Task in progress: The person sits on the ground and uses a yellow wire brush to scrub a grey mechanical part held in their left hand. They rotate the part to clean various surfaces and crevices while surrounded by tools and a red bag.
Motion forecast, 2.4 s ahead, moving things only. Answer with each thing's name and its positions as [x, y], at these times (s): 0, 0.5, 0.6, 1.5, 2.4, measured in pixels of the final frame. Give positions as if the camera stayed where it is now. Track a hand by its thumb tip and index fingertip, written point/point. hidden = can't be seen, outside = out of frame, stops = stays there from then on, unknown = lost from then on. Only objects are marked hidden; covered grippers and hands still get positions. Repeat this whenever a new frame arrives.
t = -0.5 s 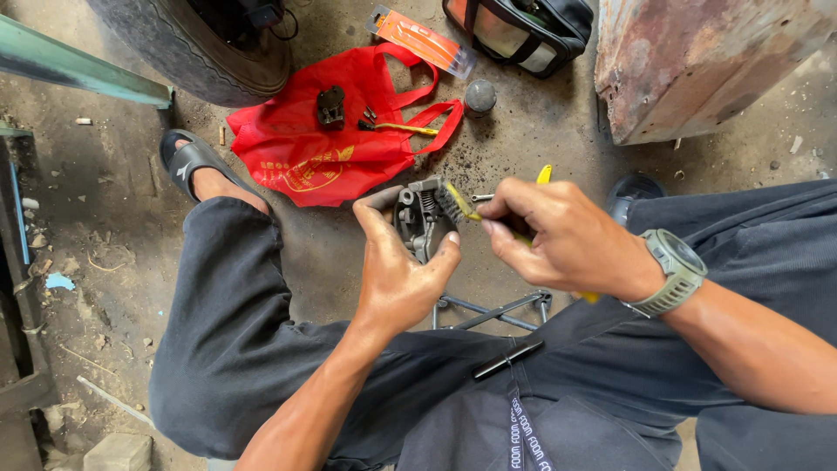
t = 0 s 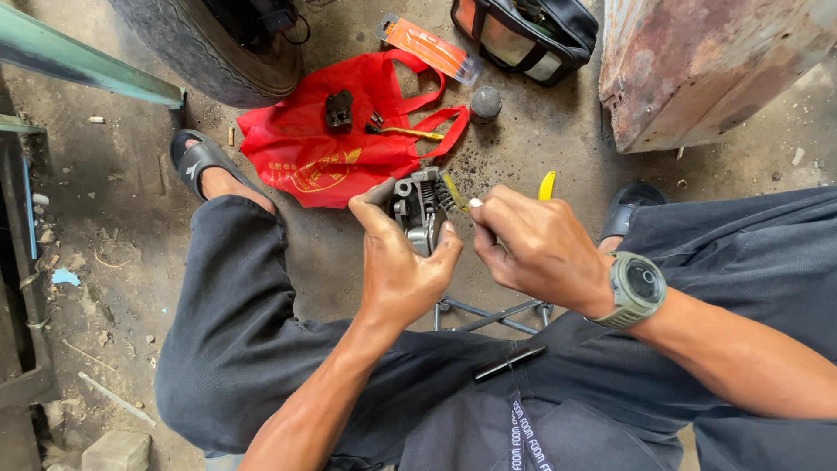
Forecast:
yellow wire brush: [504, 238] [524, 214] [521, 230] [509, 226] [535, 167]
left hand: [448, 232]/[397, 191] [441, 225]/[389, 183] [440, 226]/[388, 185] [445, 231]/[398, 190] [447, 249]/[437, 168]
right hand: [478, 221]/[483, 231] [504, 189]/[505, 183] [497, 208]/[496, 202] [479, 212]/[484, 217] [502, 186]/[512, 193]

